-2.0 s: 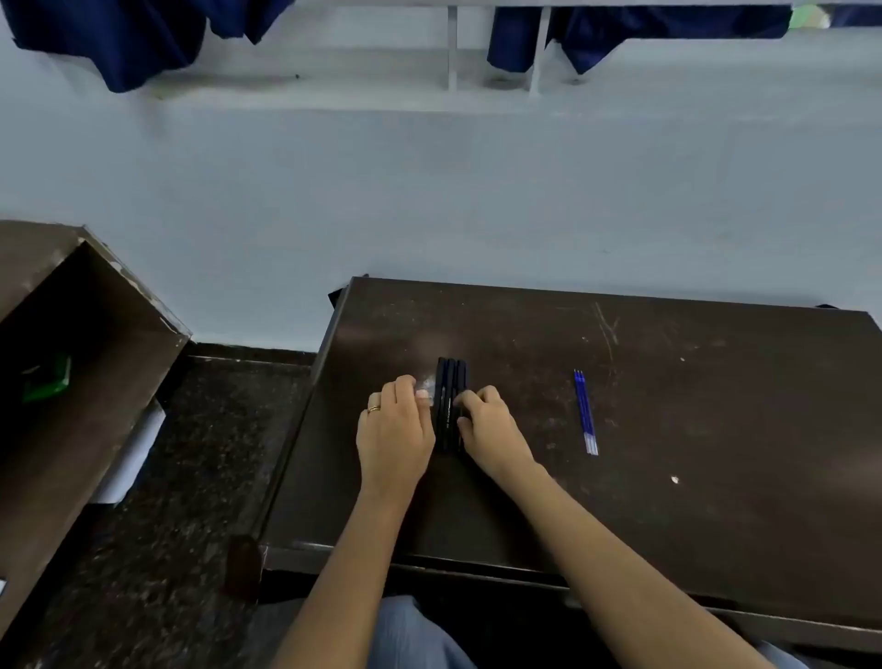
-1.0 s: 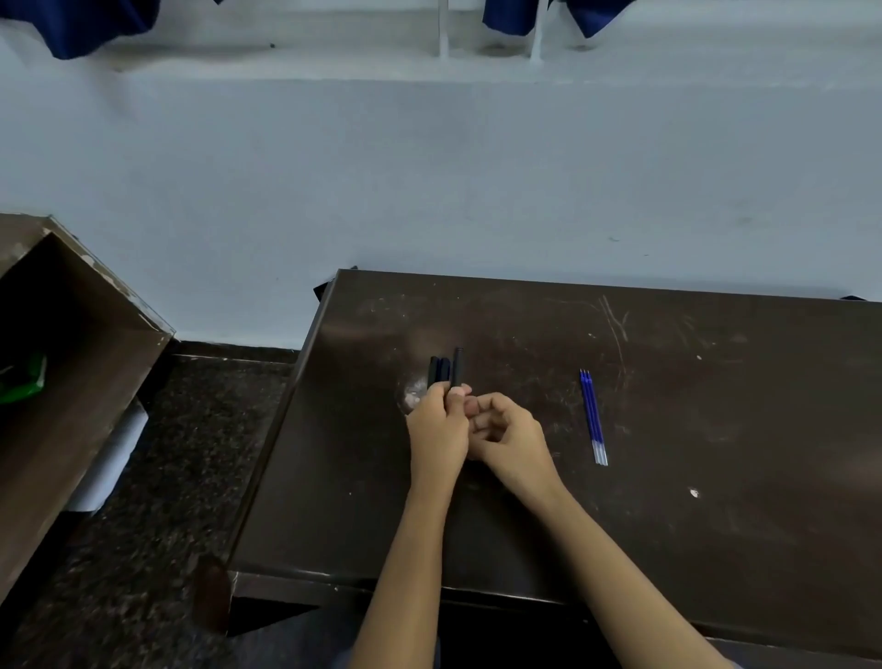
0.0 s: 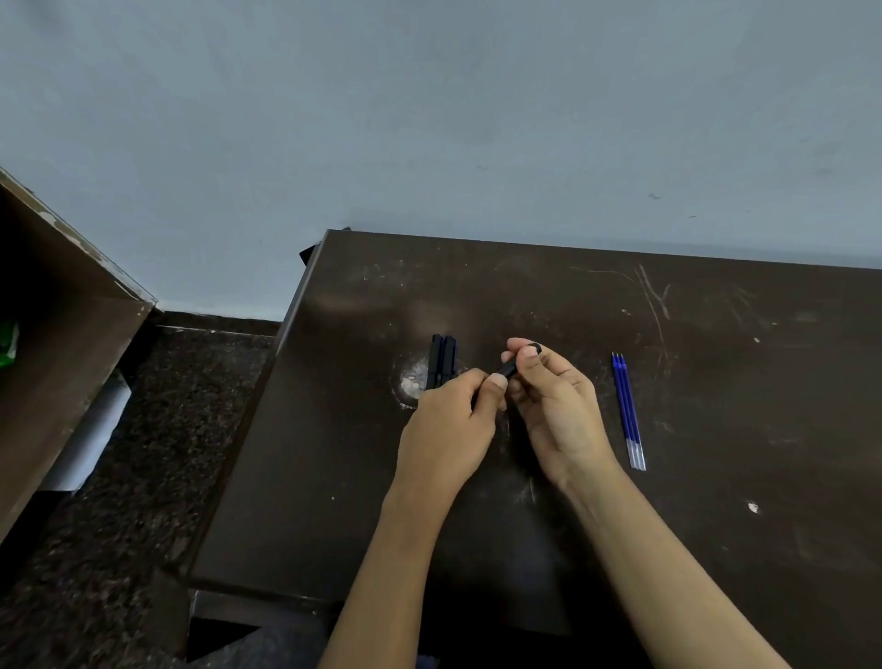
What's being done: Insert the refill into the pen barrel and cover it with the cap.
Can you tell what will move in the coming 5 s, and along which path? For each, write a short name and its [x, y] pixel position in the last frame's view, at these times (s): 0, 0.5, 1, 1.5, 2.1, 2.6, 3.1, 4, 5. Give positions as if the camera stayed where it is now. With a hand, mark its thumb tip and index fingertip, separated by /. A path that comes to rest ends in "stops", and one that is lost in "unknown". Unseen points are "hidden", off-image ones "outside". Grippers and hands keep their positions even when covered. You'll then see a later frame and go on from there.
black pen barrel: [485, 386] [426, 353] [463, 375] [489, 393] [501, 377] [498, 387] [495, 382] [474, 403] [446, 373]
black pen cap: [518, 360] [481, 416] [478, 432] stops
blue-tipped pen grip section: hidden [432, 329] [477, 351] [521, 370] [519, 354] [516, 363] [511, 364] [525, 356] hidden
blue ink refill: hidden hidden hidden hidden hidden hidden hidden [494, 385] [465, 346]
left hand: [502, 368]/[503, 399] [426, 349]/[445, 347] [469, 368]/[480, 372] [503, 385]/[516, 415] [501, 369]/[520, 403] [496, 378]/[506, 393] [495, 377]/[505, 391] [475, 386]/[492, 405] [443, 361]/[468, 376]
right hand: [520, 350]/[504, 345] [472, 407]/[484, 396] [492, 377]/[495, 371] [504, 367]/[490, 372] [510, 358]/[485, 341] [506, 366]/[498, 351] [509, 365]/[492, 349] [520, 367]/[517, 339] [458, 352]/[455, 360]

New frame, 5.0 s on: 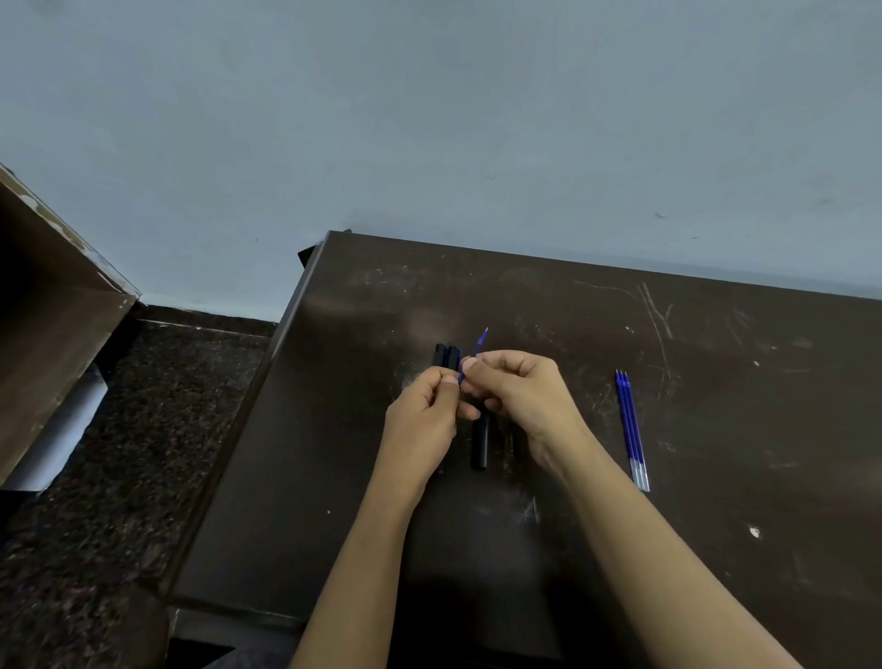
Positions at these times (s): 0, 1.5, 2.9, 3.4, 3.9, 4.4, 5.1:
black pen barrel: [453, 385] hidden hidden hidden [527, 383] [519, 388] [488, 393]
blue ink refill: [473, 357] [470, 312] [496, 316] stops
blue ink refill: [635, 430] [635, 430] [635, 430] [635, 430] [640, 406] [601, 357] [567, 354]
left hand: [450, 372]/[476, 388] [449, 368]/[472, 378] [485, 362]/[507, 366] [516, 369]/[539, 387] [514, 368]/[538, 385] [512, 374]/[535, 390] [480, 380]/[503, 392]
right hand: [466, 363]/[462, 371] [483, 307]/[473, 302] [575, 391]/[568, 381] [614, 421]/[637, 441] [619, 405]/[634, 431] [589, 352]/[576, 351] [552, 356]/[544, 351]

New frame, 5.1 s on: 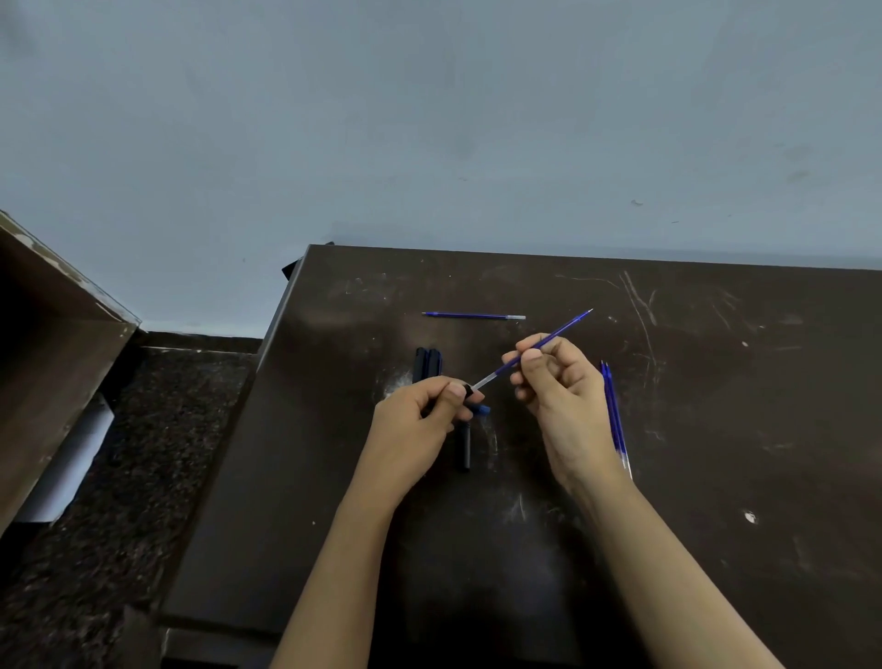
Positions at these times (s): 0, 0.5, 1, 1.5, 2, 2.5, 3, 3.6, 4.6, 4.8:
black pen barrel: [464, 393] [459, 388] [451, 391] [462, 375] [465, 379] [473, 394] [475, 398] [473, 402] [457, 407] [470, 403]
blue-tipped pen grip section: [478, 410] [478, 410] [494, 395] [581, 345] [570, 343] [553, 341] [535, 353] [505, 376] stops
blue ink refill: [533, 348] [476, 361] [465, 367] [474, 337] [473, 355] [486, 375] [487, 382] hidden hidden hidden
left hand: [455, 381]/[480, 391] [451, 376]/[474, 386] [444, 380]/[465, 371] [460, 370]/[485, 350] [462, 372]/[487, 349] [469, 385]/[498, 369] [469, 389]/[500, 375] [471, 382]/[493, 404] [485, 397]/[487, 395] [475, 381]/[493, 407]
right hand: [525, 351]/[515, 347] [487, 386]/[469, 367] [521, 407]/[500, 376] [563, 350]/[558, 334] [562, 346]/[562, 334] [553, 340]/[537, 334] [533, 353]/[518, 347] [505, 379]/[488, 373] stops

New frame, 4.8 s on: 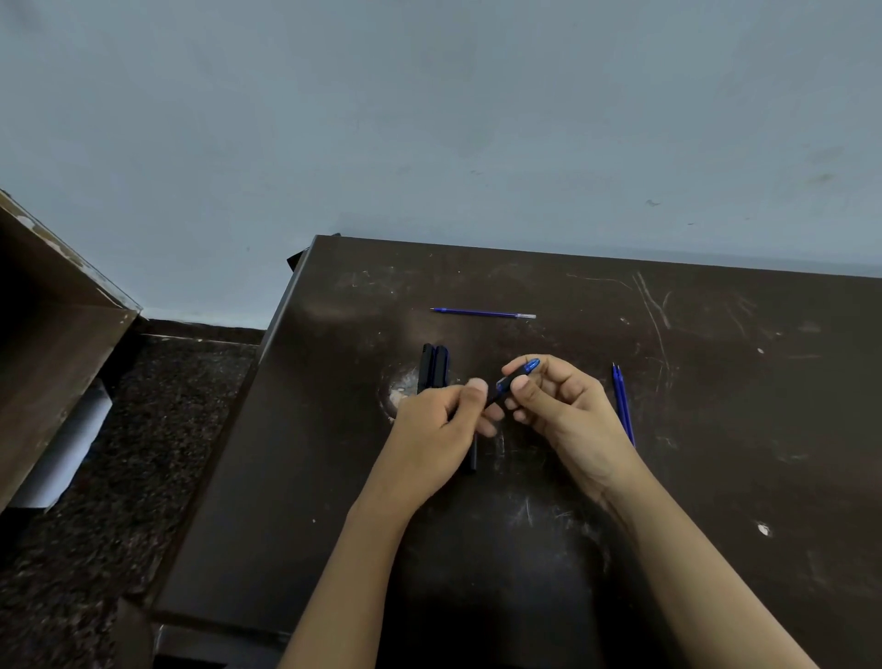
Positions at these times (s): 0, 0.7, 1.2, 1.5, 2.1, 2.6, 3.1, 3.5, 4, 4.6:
black pen barrel: [480, 403] [462, 403] [462, 405] [463, 405] [463, 410] [461, 409] [473, 413] [473, 398] [438, 382] [463, 402]
black pen cap: [471, 455] [471, 455] [471, 455] [471, 455] [471, 455] [471, 455] [471, 455] [471, 455] [482, 430] [550, 364]
blue-tipped pen grip section: [517, 375] [514, 377] [516, 376] [515, 377] [514, 380] [514, 379] [519, 384] [511, 384] [468, 360] [504, 386]
left hand: [486, 380]/[503, 408] [488, 384]/[496, 399] [482, 385]/[493, 399] [484, 383]/[492, 394] [491, 401]/[490, 394] [491, 396]/[497, 402] [488, 397]/[507, 415] [477, 393]/[488, 402] [444, 380]/[444, 373] [477, 400]/[480, 391]
right hand: [513, 383]/[500, 372] [508, 385]/[494, 373] [510, 384]/[496, 372] [508, 385]/[496, 375] [510, 386]/[496, 376] [507, 388]/[495, 378] [513, 390]/[497, 369] [495, 388]/[491, 377] [478, 436]/[471, 402] [557, 363]/[563, 343]

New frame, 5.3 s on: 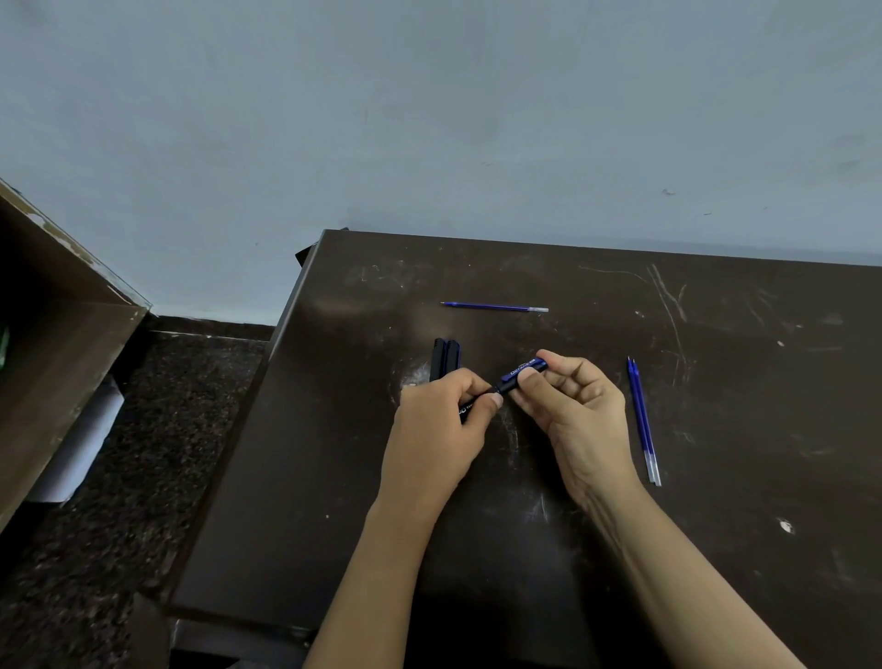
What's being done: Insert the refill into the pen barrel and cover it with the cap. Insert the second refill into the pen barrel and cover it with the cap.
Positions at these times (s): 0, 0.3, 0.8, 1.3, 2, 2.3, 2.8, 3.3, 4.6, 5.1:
black pen barrel: [477, 401] [499, 398] [508, 393] [546, 384] [551, 390] [548, 390] [528, 435] stops
black pen cap: [522, 375] [538, 367] [520, 375] [538, 364] stops
black pen barrel: [452, 367] [452, 367] [452, 367] [452, 367] [452, 367] [452, 367] [452, 367] [466, 375] [535, 406] [493, 393]
black pen cap: [453, 355] [453, 355] [453, 355] [453, 355] [453, 355] [453, 355] [453, 355] [453, 358] [560, 381] [528, 370]
left hand: [497, 391]/[496, 395] [509, 387]/[516, 390] [501, 387]/[501, 387] [530, 383]/[516, 386] [544, 390]/[521, 383] [544, 390]/[519, 384] [477, 378]/[466, 376] [470, 390]/[440, 374] [537, 406]/[534, 411] [518, 385]/[515, 388]
right hand: [524, 376]/[533, 353] [542, 368]/[547, 342] [562, 381]/[564, 346] [567, 401]/[558, 376] [565, 403]/[558, 381] [565, 402]/[558, 379] [560, 399]/[553, 377] [553, 396]/[545, 376] [551, 365]/[545, 364] [522, 370]/[511, 358]

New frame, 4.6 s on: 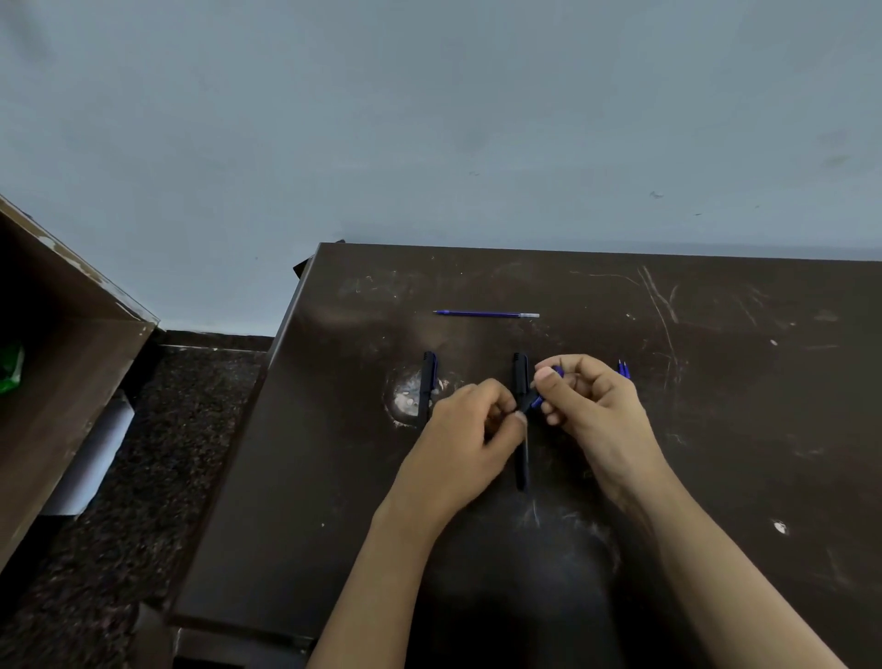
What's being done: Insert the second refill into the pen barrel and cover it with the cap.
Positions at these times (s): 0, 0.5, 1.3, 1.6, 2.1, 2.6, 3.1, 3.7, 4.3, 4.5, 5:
black pen barrel: [507, 414] [462, 403] [392, 383] [420, 391] [449, 404] [443, 399] [447, 398] [440, 400] [445, 402] [440, 402] [426, 398]
black pen cap: [543, 388] [509, 378] [472, 442] stops
blue-tipped pen grip section: hidden hidden [431, 346] [476, 359] [513, 373] [508, 371] [510, 370] [506, 373] [510, 376] [509, 373] [589, 339]
left hand: [524, 412]/[521, 417] [504, 392]/[501, 395] [423, 363]/[437, 372] [460, 379]/[468, 378] [490, 391]/[501, 416] [488, 383]/[494, 398] [486, 382]/[494, 399] [478, 381]/[490, 406] [483, 386]/[495, 407] [485, 381]/[497, 399] [457, 380]/[476, 395]
right hand: [537, 371]/[531, 370] [508, 377]/[497, 366] [464, 442]/[467, 424] [476, 400]/[476, 390] [500, 377]/[490, 385] [494, 379]/[486, 365] [493, 378]/[487, 369] [494, 386]/[481, 362] [492, 382]/[485, 371] [498, 385]/[486, 360] [577, 346]/[588, 318]

